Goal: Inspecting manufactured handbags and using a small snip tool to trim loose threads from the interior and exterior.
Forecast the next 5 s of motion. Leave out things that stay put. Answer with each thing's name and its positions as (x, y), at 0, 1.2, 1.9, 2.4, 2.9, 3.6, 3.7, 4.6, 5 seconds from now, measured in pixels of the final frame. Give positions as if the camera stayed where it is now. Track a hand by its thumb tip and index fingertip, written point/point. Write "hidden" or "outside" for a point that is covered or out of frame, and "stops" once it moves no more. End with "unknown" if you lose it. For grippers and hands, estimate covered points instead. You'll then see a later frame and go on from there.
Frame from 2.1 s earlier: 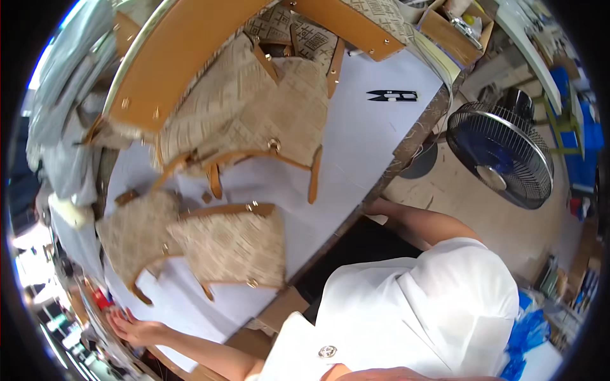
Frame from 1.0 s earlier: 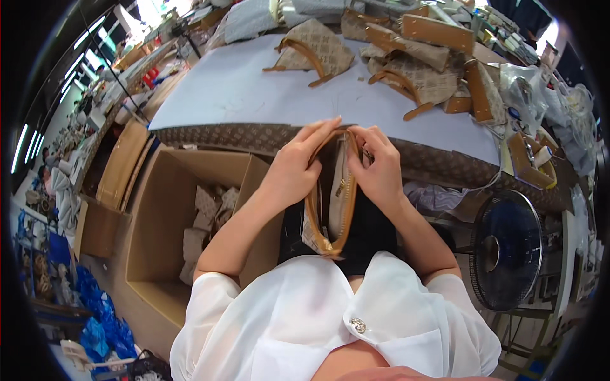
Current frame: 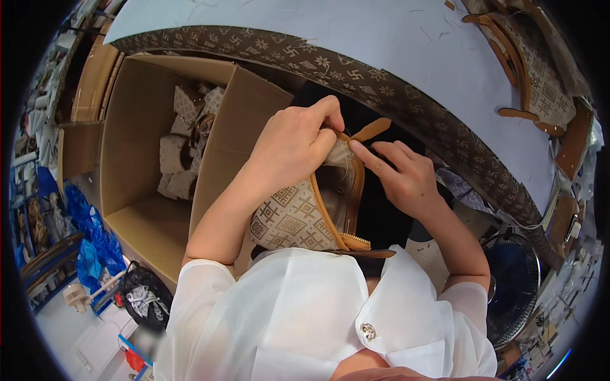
black thread snips: hidden (361, 154) (453, 141) (383, 178) (383, 174) hidden hidden hidden (404, 155)
beige patterned handbag with tan trim: (307, 202) (314, 195) (310, 156) (324, 168) (327, 185) (321, 196) (322, 195) (320, 192) (224, 45)
left hand: (326, 129)/(332, 125) (317, 124)/(328, 116) (254, 104)/(265, 86) (285, 144)/(294, 96) (330, 141)/(360, 134) (330, 155)/(347, 163) (331, 153)/(348, 162) (326, 148)/(342, 157) outside
right hand: (381, 164)/(355, 144) (357, 151)/(363, 146) (429, 131)/(427, 144) (360, 174)/(371, 169) (373, 171)/(381, 165) (389, 171)/(365, 144) (384, 170)/(361, 144) (389, 161)/(369, 139) (413, 158)/(412, 130)

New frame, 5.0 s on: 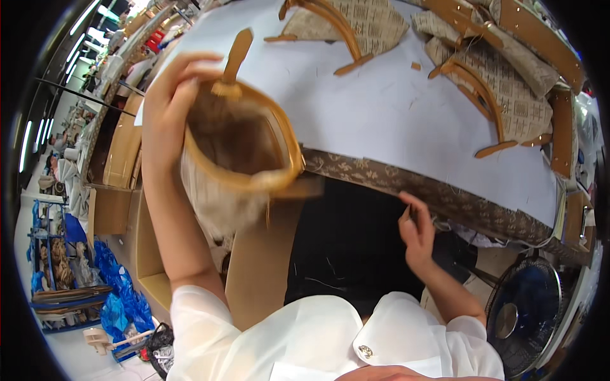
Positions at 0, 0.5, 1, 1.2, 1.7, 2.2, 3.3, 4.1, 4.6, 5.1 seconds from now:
black thread snips: (412, 213) (391, 232) (412, 199) (387, 186) (369, 215) (367, 210) (366, 214) (393, 216) (377, 254) (381, 220)
beige patterned handbag with tan trim: (238, 152) (226, 97) stops
beige patterned handbag with tan trim: (357, 24) outside (352, 248) (332, 251) (336, 264) (337, 261) (331, 261) (335, 252) (341, 261) (343, 261)
left hand: (193, 82)/(218, 61) (352, 18)/(377, 12) (315, 181)/(355, 115) (294, 205)/(320, 174) (310, 215)/(322, 201) (323, 211)/(333, 197) (316, 209)/(325, 187) (315, 211)/(323, 165) (321, 223)/(353, 214) (326, 231)/(347, 237)
right hand: (404, 220)/(402, 195) (375, 229)/(373, 219) (372, 189)/(402, 199) (359, 199)/(369, 186) (370, 226)/(345, 215) (378, 220)/(351, 212) (353, 205)/(356, 203) (378, 215)/(366, 214) (366, 247)/(359, 235) (382, 232)/(364, 215)

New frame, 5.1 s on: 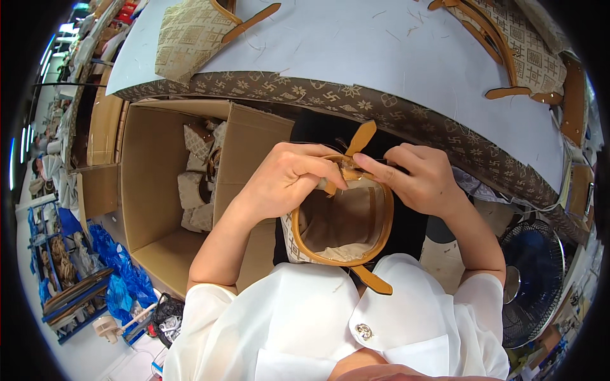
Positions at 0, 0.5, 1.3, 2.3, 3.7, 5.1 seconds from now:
black thread snips: (379, 162) (381, 158) (361, 185) (366, 169) (444, 168) (362, 158)
beige patterned handbag with tan trim: (335, 211) (339, 213) (333, 209) (326, 208) (365, 10) (365, 10)
beige patterned handbag with tan trim: hidden hidden hidden hidden (296, 76) (340, 210)
left hand: (314, 176)/(339, 182) (321, 174)/(324, 180) (313, 155)/(315, 145) (301, 156)/(308, 147) outside/(174, 13) (323, 163)/(326, 165)
right hand: (381, 176)/(360, 156) (384, 178)/(358, 163) (342, 201)/(361, 184) (351, 170)/(352, 168) (432, 162)/(412, 159) (379, 167)/(358, 146)

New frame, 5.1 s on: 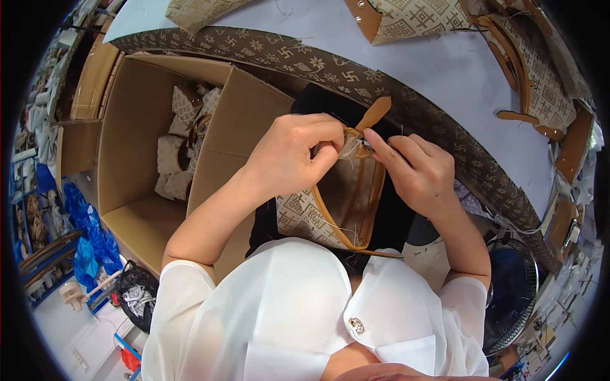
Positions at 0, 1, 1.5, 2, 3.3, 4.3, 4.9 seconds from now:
black thread snips: (368, 146) hidden hidden hidden (388, 205) (353, 124) (376, 155)
beige patterned handbag with tan trim: (332, 195) (332, 194) (334, 195) (336, 196) (327, 162) (292, 162) (297, 154)
left hand: (329, 143)/(331, 146) (342, 145)/(338, 146) (354, 156)/(347, 151) (348, 165)/(348, 158) (306, 120)/(307, 100) (276, 96)/(277, 77) (201, 109)/(223, 64)
right hand: (382, 159)/(368, 133) (393, 178)/(374, 154) (399, 154)/(370, 134) (386, 149)/(371, 123) (363, 199)/(357, 201) (335, 144)/(331, 138) (336, 160)/(326, 158)

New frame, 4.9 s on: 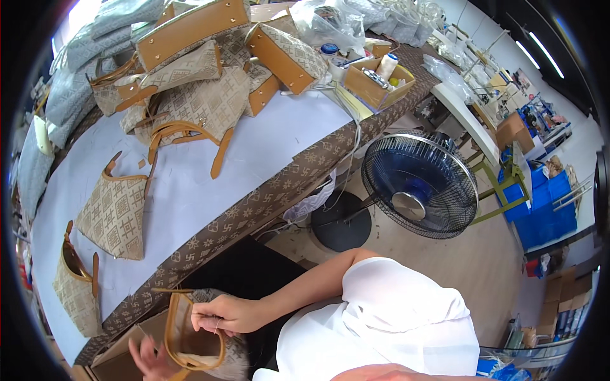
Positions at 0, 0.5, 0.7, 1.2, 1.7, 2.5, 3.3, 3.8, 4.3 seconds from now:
black thread snips: (212, 298) (234, 292) (234, 269) (231, 309) (231, 257) (247, 125) (242, 62) (223, 190) (229, 316)
beige patterned handbag with tan trim: (205, 335) (228, 348) (253, 344) (255, 346) (258, 347) (69, 261) (80, 301) stops
beige patterned handbag with tan trim: (191, 33) (191, 33) (191, 33) (191, 33) (191, 33) (191, 33) (156, 75) (194, 339) (219, 350)
left hand: (146, 368)/(129, 339) (184, 336)/(189, 321) (196, 325)/(193, 314) (199, 323)/(204, 318) (200, 321)/(206, 316) (70, 200)/(60, 191) (69, 178)/(61, 158) (156, 324)/(137, 312) (197, 345)/(185, 338)
right hand: (201, 326)/(201, 329) (222, 301)/(220, 307) (225, 277)/(218, 284) (246, 300)/(218, 309) (243, 294)/(216, 310) (212, 131)/(234, 139) (231, 41)/(229, 38) (254, 352)/(265, 331) (222, 315)/(203, 321)

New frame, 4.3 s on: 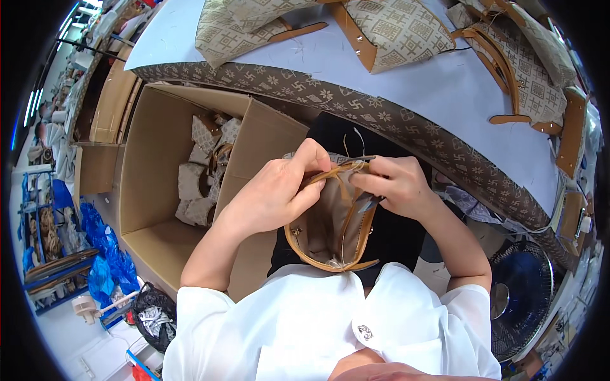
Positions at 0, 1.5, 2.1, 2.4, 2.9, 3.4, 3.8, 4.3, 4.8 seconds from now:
black thread snips: (370, 198) (368, 165) (387, 163) (388, 161) (389, 158) (383, 149) (442, 151) (387, 214) hidden
beige patterned handbag with tan trim: (332, 211) (343, 214) (343, 210) (344, 209) (345, 208) (347, 210) (331, 182) (327, 163) (328, 173)
left hand: (316, 182)/(319, 165) (335, 167)/(341, 153) (333, 172)/(360, 173) (336, 170)/(357, 175) (337, 169)/(357, 172) (339, 160)/(329, 139) (309, 136)/(304, 115) (335, 222)/(327, 214) (347, 236)/(344, 242)
right hand: (361, 188)/(348, 173) (380, 177)/(373, 155) (401, 172)/(384, 151) (400, 172)/(379, 152) (394, 171)/(371, 154) (361, 151)/(362, 138) (415, 146)/(410, 149) (367, 210)/(366, 194) (395, 229)/(378, 208)

